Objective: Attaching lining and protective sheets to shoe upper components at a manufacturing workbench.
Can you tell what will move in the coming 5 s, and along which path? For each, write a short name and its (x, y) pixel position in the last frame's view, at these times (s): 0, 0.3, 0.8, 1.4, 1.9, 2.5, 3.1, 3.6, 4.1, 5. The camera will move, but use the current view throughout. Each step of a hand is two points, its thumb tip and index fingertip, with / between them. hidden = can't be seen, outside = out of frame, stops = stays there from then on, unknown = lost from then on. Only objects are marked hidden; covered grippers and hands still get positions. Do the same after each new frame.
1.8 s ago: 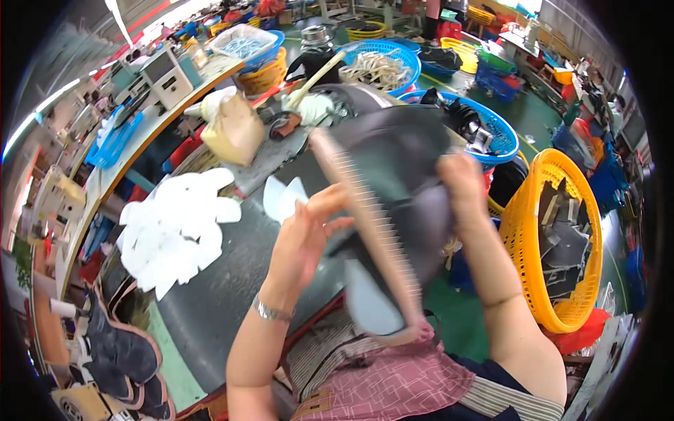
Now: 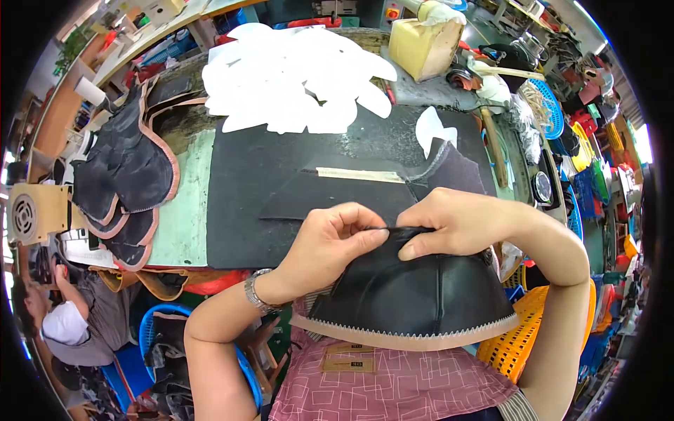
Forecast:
black leather shoe upper with tan trim: (416, 295) (406, 286) (392, 273) (384, 280) (378, 296) (370, 293) (377, 292) (385, 294) (380, 290) (387, 265)
grey and black fur lining: (390, 195) (390, 195) (391, 183) (397, 176) (393, 183) (387, 187) (399, 185) (424, 183) (419, 180) (430, 175)
left hand: (383, 240)/(387, 227) (334, 168)/(339, 195) (314, 194)/(316, 199) (330, 171)/(337, 226) (339, 260)/(330, 253) (311, 318)/(309, 308) (335, 263)/(323, 250) (326, 275)/(328, 260) (339, 268)/(345, 252) (365, 239)/(367, 222)
right hand: (407, 261)/(417, 244) (388, 255)/(398, 243) (379, 232)/(376, 222) (364, 239)/(365, 237) (368, 263)/(373, 246) (373, 258)/(379, 243) (395, 245)/(398, 213) (413, 265)/(413, 255) (394, 261)/(414, 247) (405, 251)/(408, 236)

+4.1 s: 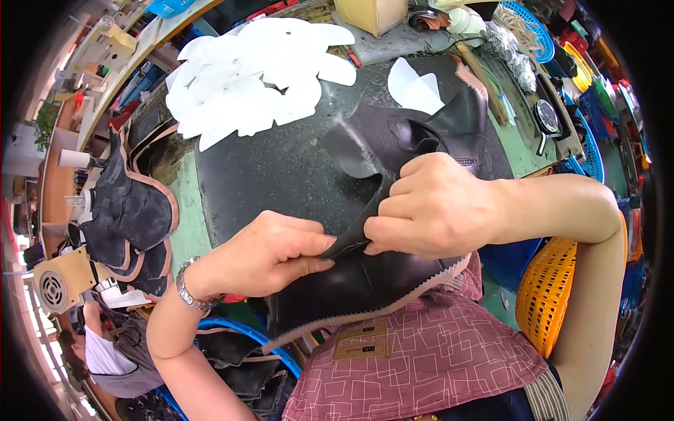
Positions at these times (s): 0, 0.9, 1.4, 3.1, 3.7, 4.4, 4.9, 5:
black leather shoe upper with tan trim: (379, 276) (384, 248) (414, 242) (341, 241) (313, 155) (313, 145) (303, 146) (302, 143)
grey and black fur lining: (384, 153) (397, 142) (393, 132) (351, 196) (345, 198) (347, 195) (345, 194) (342, 197)
left hand: (325, 266)/(327, 249) (343, 232)/(340, 214) (356, 224)/(345, 210) (359, 232)/(362, 217) (365, 232)/(370, 221) (368, 239)/(380, 225) (375, 238)/(383, 223) (374, 236)/(382, 220)
right hand: (379, 249)/(397, 230) (388, 236)/(392, 216) (388, 226)/(389, 203) (406, 229)/(391, 222) (401, 198)/(399, 184) (423, 192)/(409, 176) (426, 243)/(409, 213) (412, 236)/(411, 220)

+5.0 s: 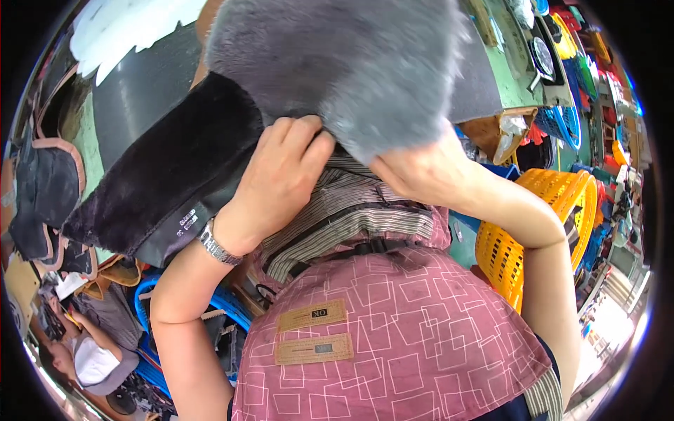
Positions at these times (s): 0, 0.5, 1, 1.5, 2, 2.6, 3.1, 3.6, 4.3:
black leather shoe upper with tan trim: (206, 37) (210, 25) (217, 4) (216, 15) (211, 17) (213, 22) (212, 21) (219, 36) (364, 45)
grey and black fur lining: (263, 105) (258, 107) (259, 96) (263, 103) (259, 103) (259, 108) (262, 105) (256, 109) outside
left hand: (315, 159)/(326, 137) (307, 154)/(331, 128) (310, 172)/(332, 137) (343, 141)/(346, 131) (341, 139)/(344, 132) (348, 147)/(352, 133) (341, 152)/(354, 129) (355, 161)/(370, 136) (285, 174)/outside
right hand: (370, 161)/(368, 138) (349, 111)/(364, 106) (355, 119)/(375, 107) (374, 153)/(378, 119) (371, 147)/(389, 124) (372, 137)/(387, 118) (383, 120)/(387, 106) (370, 163)/(357, 113) outside

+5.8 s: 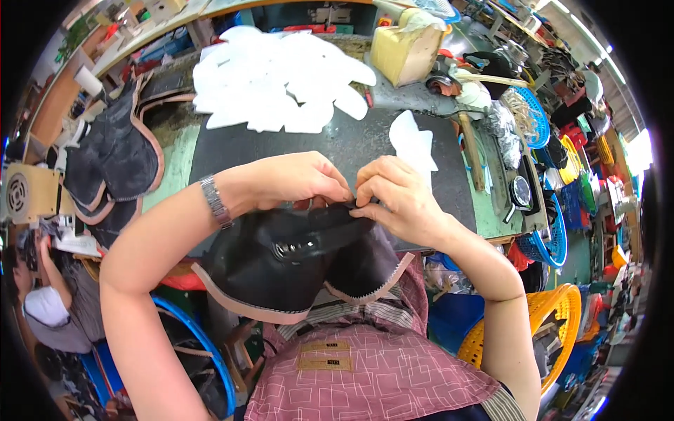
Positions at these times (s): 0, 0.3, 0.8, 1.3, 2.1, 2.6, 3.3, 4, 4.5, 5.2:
black leather shoe upper with tan trim: (300, 258) (305, 274) (303, 292) (301, 304) (290, 311) (313, 309) (378, 279) (316, 290) (333, 269) (346, 249)
grey and black fur lining: hidden hidden hidden hidden (356, 247) (359, 237) hidden hidden (398, 208) (464, 211)
left hand: (348, 195)/(352, 202) (344, 201)/(338, 211) (336, 216)/(333, 224) (339, 228)/(334, 239) (341, 247)/(329, 252) (333, 261)/(308, 248) (405, 252)/(386, 225) (405, 235)/(386, 228) (319, 242)/(311, 220) (400, 220)/(348, 200)
right hand: (361, 211)/(367, 199) (357, 210)/(365, 198) (358, 222)/(360, 206) (362, 235)/(358, 226) (369, 254)/(365, 242) (376, 249)/(376, 236) (405, 223)/(406, 219) (407, 249)/(428, 212) (437, 229)/(426, 220) (462, 169)/(472, 185)

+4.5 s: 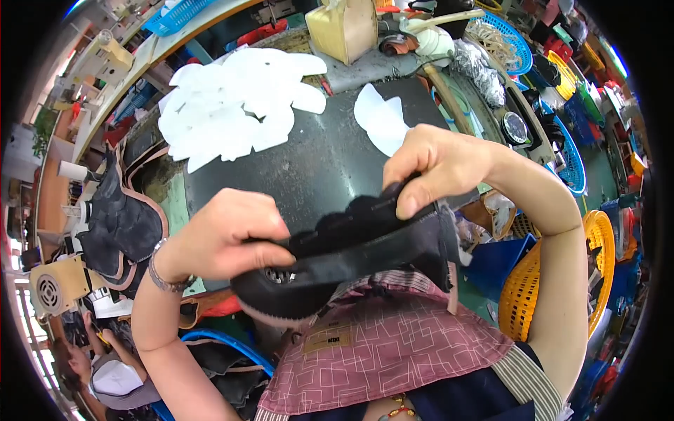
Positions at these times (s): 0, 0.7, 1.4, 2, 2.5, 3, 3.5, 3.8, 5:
black leather shoe upper with tan trim: (342, 263) (342, 246) (305, 137) (339, 215) stops
grey and black fur lining: (353, 210) (425, 193) (391, 158) (284, 191) (297, 159) (318, 187) (329, 179) (332, 178) (317, 184)
left hand: (287, 264)/(274, 246) (350, 228)/(298, 221) (287, 241)/(271, 209) (310, 218)/(288, 176) (311, 153)/(299, 170) (324, 160)/(320, 147) (335, 151)/(324, 149) (341, 151)/(330, 150) (325, 217)/(338, 200)
right hand: (398, 222)/(392, 210) (416, 144)/(438, 154) (345, 216)/(316, 195) (351, 203)/(342, 186) (317, 229)/(310, 209) (302, 232)/(304, 229) (314, 225)/(300, 210) (335, 221)/(338, 210) (430, 187)/(419, 183)

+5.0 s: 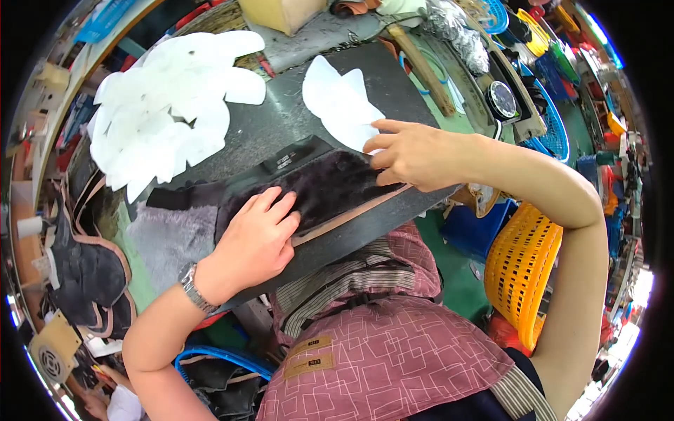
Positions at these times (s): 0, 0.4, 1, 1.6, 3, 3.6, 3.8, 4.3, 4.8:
grey and black fur lining: (269, 200) (253, 202) (236, 213) (221, 227) (260, 204) (266, 197) (260, 195) (243, 200) (249, 199)
left hand: (284, 237)/(296, 215) (275, 238)/(288, 215) (283, 301)/(264, 280) (165, 255)/(167, 240) (179, 230)/(182, 220) (185, 211)/(183, 214) (180, 213)/(181, 217) (149, 223)/(176, 223) (183, 247)/(179, 226)
right hand: (406, 182)/(392, 179) (327, 237)/(303, 215) (230, 208)/(243, 200) (253, 251)/(219, 232) (210, 200)/(204, 169) (204, 207)/(191, 176) (213, 258)/(186, 219) (222, 272)/(203, 234) (204, 228)/(209, 222)

